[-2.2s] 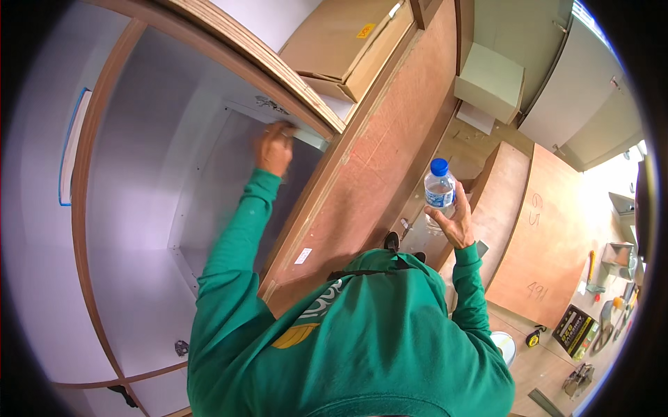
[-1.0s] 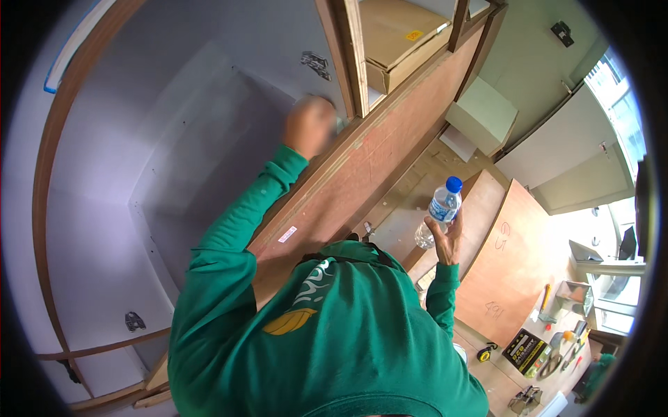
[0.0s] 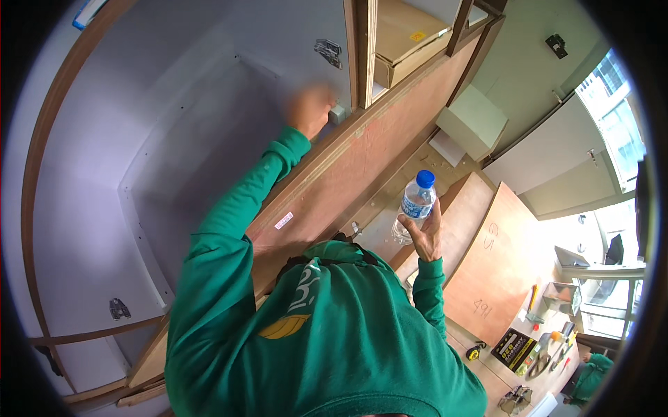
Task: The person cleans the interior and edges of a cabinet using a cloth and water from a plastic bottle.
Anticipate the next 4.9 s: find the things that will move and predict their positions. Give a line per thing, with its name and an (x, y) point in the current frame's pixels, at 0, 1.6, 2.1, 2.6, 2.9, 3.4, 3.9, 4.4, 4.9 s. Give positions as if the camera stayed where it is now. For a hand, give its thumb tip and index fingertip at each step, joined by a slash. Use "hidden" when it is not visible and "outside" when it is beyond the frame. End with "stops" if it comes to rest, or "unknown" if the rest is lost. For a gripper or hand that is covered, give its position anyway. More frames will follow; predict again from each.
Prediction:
clear plastic bottle with blue cap: (416, 204) (401, 196) (405, 198) (409, 202) (400, 193) (399, 198) (414, 204) stops
crumpled off-white cloth: hidden hidden (330, 96) hidden hidden hidden (313, 133) stops
left hand: (322, 96)/(324, 97) (340, 105)/(327, 105) (342, 103)/(327, 105) (341, 104)/(327, 107) (339, 106)/(325, 108) (333, 107)/(331, 108) (328, 104)/(324, 106) (318, 98)/(317, 98) (319, 100)/(319, 97)
right hand: (401, 217)/(419, 190) (387, 214)/(405, 184) (391, 212)/(411, 183) (395, 215)/(414, 188) (387, 208)/(404, 180) (388, 213)/(405, 184) (401, 217)/(421, 190) stops

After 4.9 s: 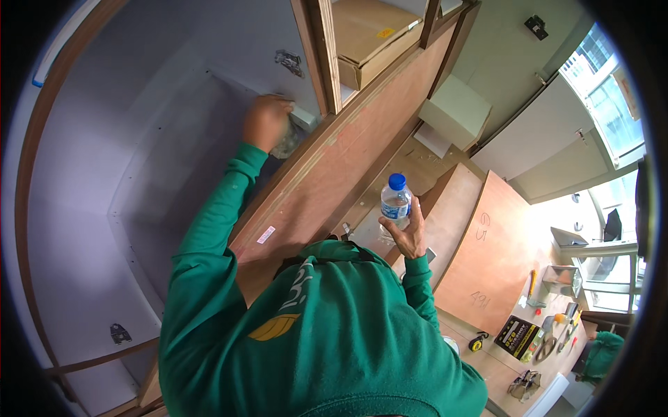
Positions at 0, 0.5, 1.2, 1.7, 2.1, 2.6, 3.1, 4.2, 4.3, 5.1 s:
clear plastic bottle with blue cap: (395, 205) (390, 202) (401, 212) (393, 209) (391, 202) (385, 196) (385, 201) (381, 210) (376, 209) (359, 210)
crumpled off-white cloth: (285, 141) (295, 136) (261, 125) (273, 136) (268, 131) (275, 139) (266, 125) (284, 134) stops
left hand: (292, 109)/(291, 106) (289, 112)/(296, 107) (267, 90)/(267, 89) (275, 94)/(276, 94) (268, 98)/(273, 96) (270, 98)/(276, 98) (260, 92)/(262, 92) (295, 110)/(297, 111) (285, 105)/(288, 105) (281, 102)/(283, 102)
right hand: (382, 218)/(400, 191) (377, 220)/(394, 186) (386, 227)/(407, 196) (380, 224)/(399, 191) (380, 218)/(397, 184) (375, 214)/(392, 180) (376, 218)/(392, 184) (372, 227)/(389, 193) (368, 226)/(384, 192) (353, 230)/(365, 192)

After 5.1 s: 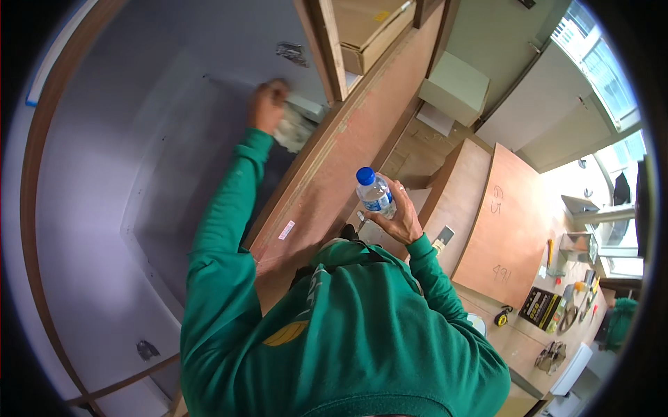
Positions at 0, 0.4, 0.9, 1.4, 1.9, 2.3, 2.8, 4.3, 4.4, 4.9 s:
clear plastic bottle with blue cap: (376, 195) (381, 193) (379, 192) (379, 186) (364, 172) (373, 165) (376, 173) (387, 178) (384, 178) (376, 171)
crumpled off-white cloth: (290, 128) (292, 129) (254, 112) (256, 114) (245, 112) (238, 107) (224, 100) (218, 96) (226, 101) (235, 102)
left hand: (285, 97)/(287, 96) (281, 93)/(283, 92) (239, 80)/(242, 81) (244, 83)/(247, 84) (244, 85)/(248, 86) (226, 82)/(229, 82) (212, 73)/(213, 76) (203, 72)/(204, 74) (219, 78)/(220, 80) (221, 78)/(225, 79)
right hand: (373, 216)/(380, 176) (375, 212)/(386, 174) (373, 211)/(384, 174) (371, 204)/(383, 168) (358, 190)/(368, 154) (364, 183)/(378, 149) (368, 188)/(382, 156) (377, 192)/(393, 161) (374, 194)/(391, 163) (367, 188)/(382, 152)

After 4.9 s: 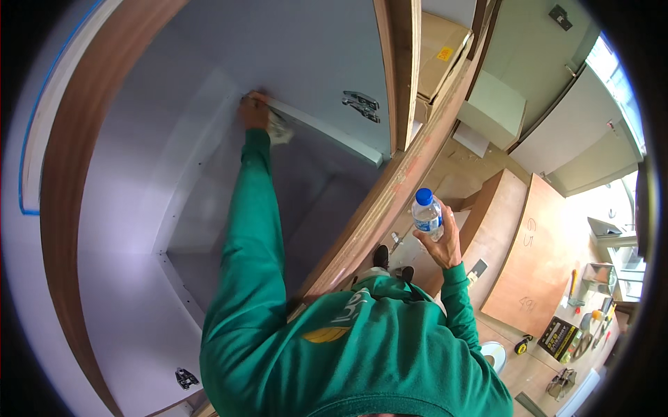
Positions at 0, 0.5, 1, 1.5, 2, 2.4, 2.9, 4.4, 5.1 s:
clear plastic bottle with blue cap: (427, 218) (447, 234) (451, 224) (425, 214) (435, 226) (427, 227) (422, 220) (427, 214) (428, 219)
crumpled off-white cloth: (278, 127) (288, 123) (276, 117) (307, 135) (300, 135) (299, 137) (304, 135) (293, 138) (350, 171)
left hand: (262, 99)/(266, 101) (264, 100)/(264, 101) (251, 99)/(251, 99) (283, 112)/(281, 114) (281, 113)/(282, 115) (279, 113)/(279, 114) (275, 111)/(275, 112) (272, 110)/(275, 112) (330, 144)/(333, 149)
right hand: (417, 235)/(435, 199) (436, 246)/(455, 218) (438, 236)/(457, 207) (414, 233)/(429, 196) (423, 244)/(440, 212) (415, 243)/(432, 208) (412, 239)/(427, 204) (420, 234)/(432, 199) (421, 236)/(434, 203)

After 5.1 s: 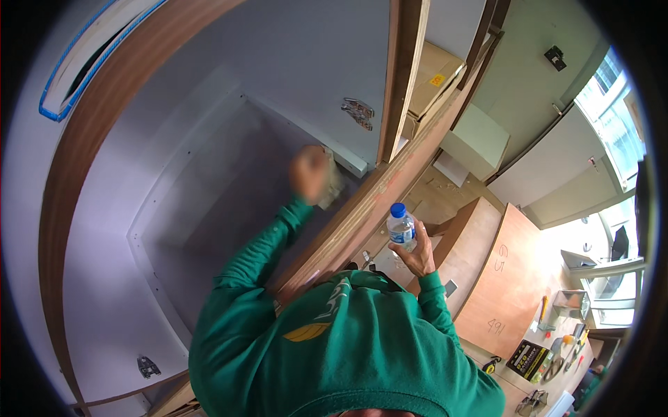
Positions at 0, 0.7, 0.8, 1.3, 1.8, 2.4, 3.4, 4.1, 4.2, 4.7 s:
clear plastic bottle with blue cap: (401, 230) (408, 236) (414, 237) (442, 246) (426, 245) (461, 268) (475, 287) stops
crumpled off-white cloth: (330, 179) (329, 181) (314, 167) (301, 131) (331, 143) (343, 146) (381, 215) (445, 245) (445, 249) (442, 258)
left hand: (314, 152)/(316, 157) (314, 144)/(316, 151) (297, 128)/(298, 133) (324, 149)/(331, 145) (346, 160)/(354, 162) (345, 157)/(353, 161) (352, 177)/(346, 167) (381, 177)/(384, 169) (354, 166)/(350, 157) (357, 165)/(355, 164)
right hand: (393, 246)/(407, 215) (398, 253)/(416, 222) (402, 253)/(423, 223) (429, 256)/(449, 235) (414, 257)/(434, 233) (449, 269)/(465, 261) (464, 293)/(478, 297) (454, 247)/(459, 232) (455, 250)/(460, 235) (451, 260)/(458, 247)

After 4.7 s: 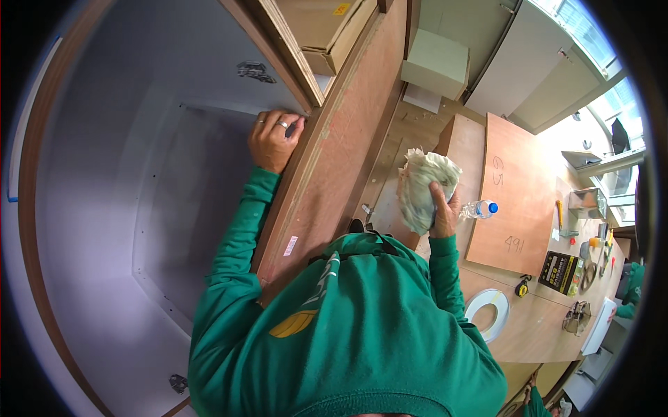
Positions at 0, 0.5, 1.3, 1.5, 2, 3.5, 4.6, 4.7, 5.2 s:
crumpled off-white cloth: (425, 187) (426, 188) (425, 194) (429, 197) (418, 190) (299, 209) (226, 128) (211, 100) (261, 140)
left hand: (298, 120)/(295, 120) (290, 117)/(285, 117) (374, 148)/(364, 148) (387, 152)/(377, 152) (388, 171)/(383, 170) (291, 176)/(307, 164) (216, 105)/(222, 100) (234, 110)/(241, 103) (243, 109)/(250, 104)
right hand: (434, 185)/(440, 170) (435, 186)/(440, 172) (436, 190)/(439, 176) (440, 192)/(440, 178) (433, 183)/(427, 168) (418, 238)/(410, 226) (403, 188)/(400, 183) (396, 186)/(393, 182) (401, 182)/(398, 179)

